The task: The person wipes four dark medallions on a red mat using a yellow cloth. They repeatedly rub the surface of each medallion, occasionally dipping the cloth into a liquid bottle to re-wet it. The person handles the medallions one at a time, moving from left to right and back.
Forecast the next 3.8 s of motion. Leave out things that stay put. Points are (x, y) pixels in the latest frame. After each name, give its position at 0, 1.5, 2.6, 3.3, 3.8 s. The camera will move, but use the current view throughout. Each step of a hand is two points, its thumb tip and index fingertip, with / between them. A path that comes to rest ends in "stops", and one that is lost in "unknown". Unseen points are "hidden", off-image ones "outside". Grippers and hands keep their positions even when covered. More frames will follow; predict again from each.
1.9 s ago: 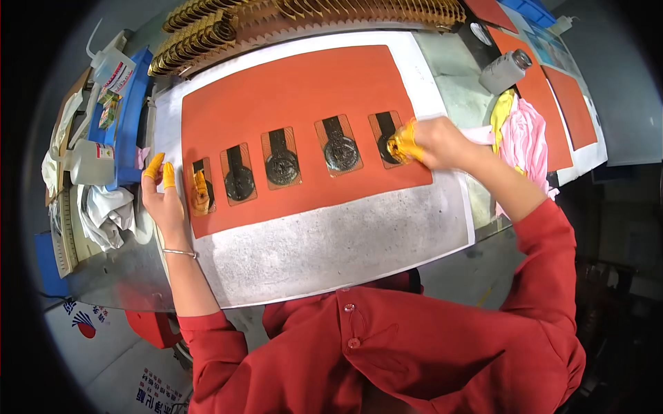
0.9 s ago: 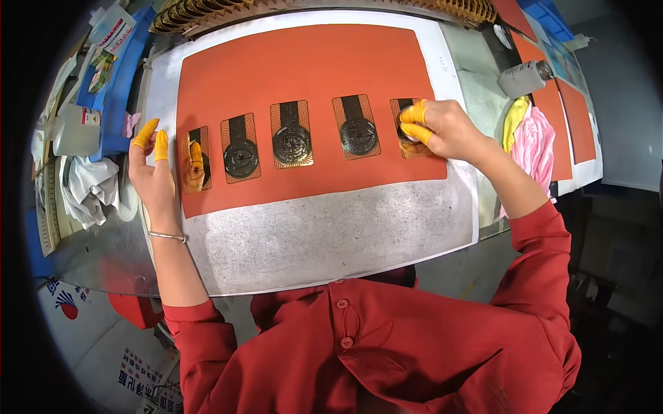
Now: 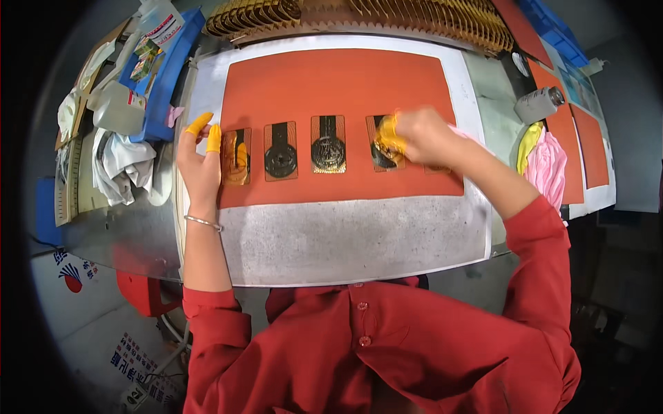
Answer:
small pink wiping cloth: (462, 136) (386, 117) (302, 169) (488, 195) (478, 176)
glass plate with dark medallion: (237, 157) (237, 157) (237, 157) (243, 166) outside
left hand: (214, 130)/(209, 116) (207, 170)/(208, 144) (198, 171)/(196, 141) (251, 191)/(238, 136) (327, 14)/outside
right hand: (392, 140)/(391, 134) (293, 126)/(296, 121) (262, 229)/(261, 223) (488, 135)/(487, 134) (478, 125)/(476, 125)

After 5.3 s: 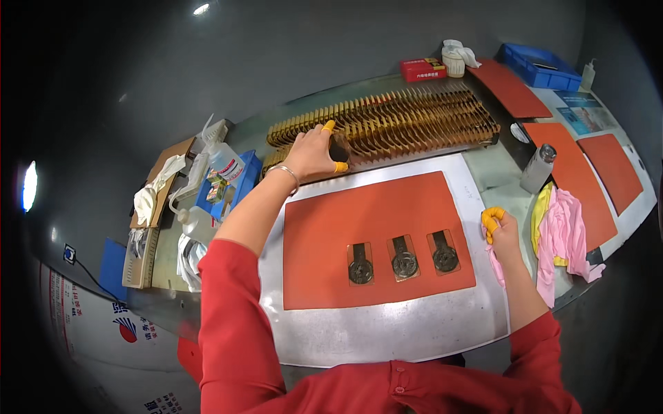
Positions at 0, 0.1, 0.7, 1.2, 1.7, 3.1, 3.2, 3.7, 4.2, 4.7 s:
glass plate with dark medallion: (359, 264) (359, 264) (359, 264) (347, 221) (341, 142) hidden hidden hidden hidden hidden
glass plate with dark medallion: (403, 258) (403, 258) (403, 258) (403, 258) (403, 258) (330, 144) (331, 143) hidden hidden hidden
glass plate with dark medallion: (443, 253) (443, 253) (443, 253) (443, 253) (443, 253) (443, 253) (443, 253) (443, 248) (450, 258) (303, 168)
left hand: (340, 170)/(329, 126) (346, 161)/(336, 119) (352, 263)/(343, 203) (352, 240)/(338, 189) (346, 161)/(338, 124) (333, 165)/(326, 131) (333, 161)/(329, 129) (449, 267)/(433, 213) (452, 268)/(446, 226) (317, 183)/(303, 140)

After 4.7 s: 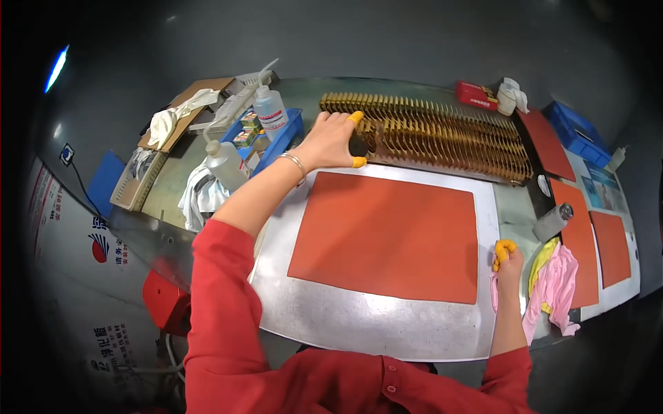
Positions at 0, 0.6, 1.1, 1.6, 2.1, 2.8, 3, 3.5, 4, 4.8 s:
glass plate with dark medallion: (358, 142) (389, 130) hidden hidden hidden hidden hidden hidden hidden hidden
left hand: (364, 161)/(363, 117) (387, 152)/(392, 111) (338, 155)/(347, 115) (347, 158)/(359, 115) (359, 164)/(370, 114) (345, 135)/(352, 105) (348, 131)/(353, 96) (433, 277)/(467, 241) (379, 276)/(406, 225) (313, 278)/(335, 215)
right hand: (498, 245)/(496, 246) (499, 246)/(497, 246) (502, 246)/(501, 248) (505, 249)/(504, 249) (499, 249)/(497, 250) (489, 239)/(487, 241) (487, 238)/(485, 240) (496, 241)/(495, 237) (498, 242)/(496, 242) (505, 243)/(502, 241)

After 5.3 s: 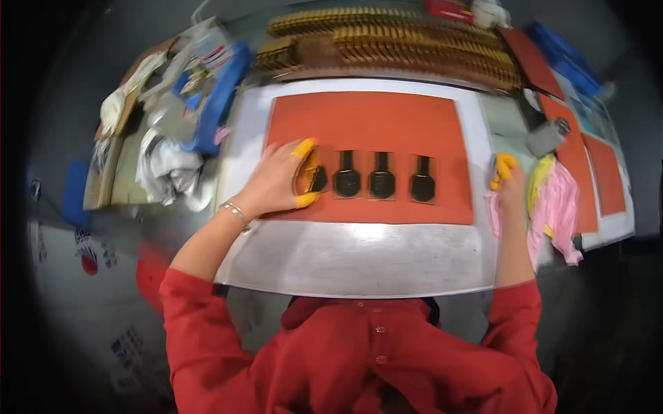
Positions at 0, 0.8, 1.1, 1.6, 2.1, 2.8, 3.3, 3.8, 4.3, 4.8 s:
small pink wiping cloth: (493, 209) (384, 248) (297, 198) (223, 118) (208, 100) (207, 96) (318, 149) (356, 173) (358, 185) (363, 170)
glass plate with black watch shape: (315, 174) (290, 173) stops
translucent squeeze bottle: (170, 120) (170, 120) (170, 120) (170, 120) (182, 115) (175, 114) (167, 134) stops
left hand: (311, 193)/(311, 141) (368, 227)/(338, 175) (286, 191)/(270, 161) (179, 135)/(147, 134) (197, 119)/(173, 117) (194, 116)/(173, 115) (286, 207)/(273, 157) (240, 160)/(236, 146) (239, 158)/(236, 148) (230, 156)/(227, 148)
right hand: (499, 160)/(496, 156) (355, 185)/(348, 191) (270, 170)/(263, 162) (196, 65)/(193, 75) (188, 53)/(181, 57) (187, 45)/(180, 50) (282, 126)/(287, 131) (286, 177)/(294, 173) (293, 188)/(297, 183) (295, 173)/(294, 168)

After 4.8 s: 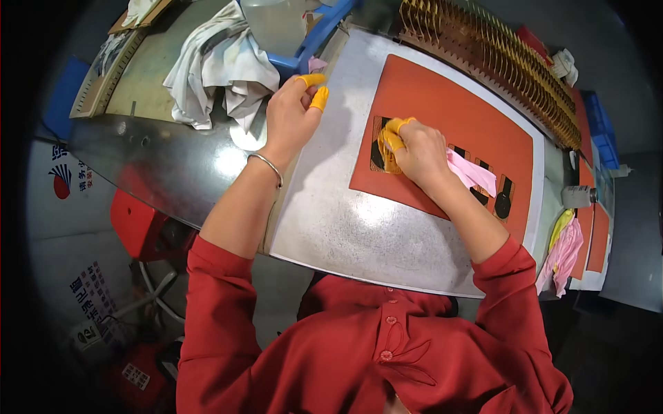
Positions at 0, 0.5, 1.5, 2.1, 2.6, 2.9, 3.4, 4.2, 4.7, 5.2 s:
small pink wiping cloth: (468, 172) (470, 175) (470, 150) (468, 144) (472, 142) (468, 152) (474, 155) (470, 163) (476, 163) (473, 158)
right hand: (391, 144)/(389, 137) (392, 160)/(391, 152) (395, 128)/(390, 120) (391, 131)/(391, 127) (396, 128)/(394, 122) (397, 158)/(395, 151) (394, 141)/(398, 137) (394, 162)/(395, 154) (400, 154)/(400, 149) (396, 150)/(396, 143)

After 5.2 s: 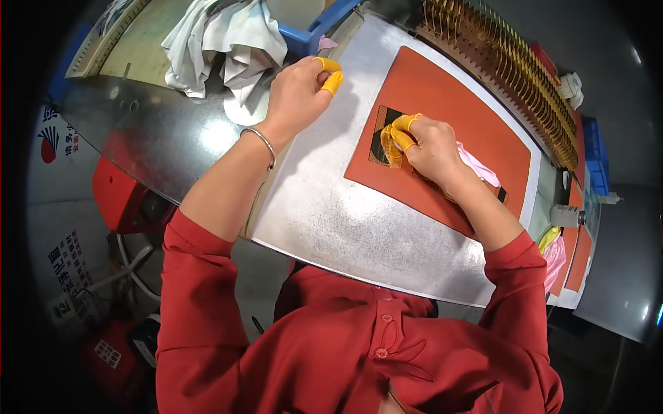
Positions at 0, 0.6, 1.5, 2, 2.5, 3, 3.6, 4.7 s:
small pink wiping cloth: (476, 165) (472, 167) (474, 159) (472, 168) (477, 170) (465, 173) (466, 174) (378, 1)
translucent squeeze bottle: (295, 10) (295, 10) (295, 10) (295, 10) (295, 10) (295, 10) (295, 10) outside
left hand: (333, 77)/(332, 68) (330, 76)/(329, 68) (332, 76)/(329, 68) (333, 75)/(330, 68) (333, 74)/(331, 67) (333, 78)/(332, 69) (323, 56)/(321, 39) (317, 3)/outside
right hand: (398, 144)/(398, 137) (398, 139)/(396, 133) (396, 134)/(395, 128) (401, 143)/(397, 136) (402, 135)/(402, 128) (391, 159)/(389, 151) (393, 161)/(394, 155) outside

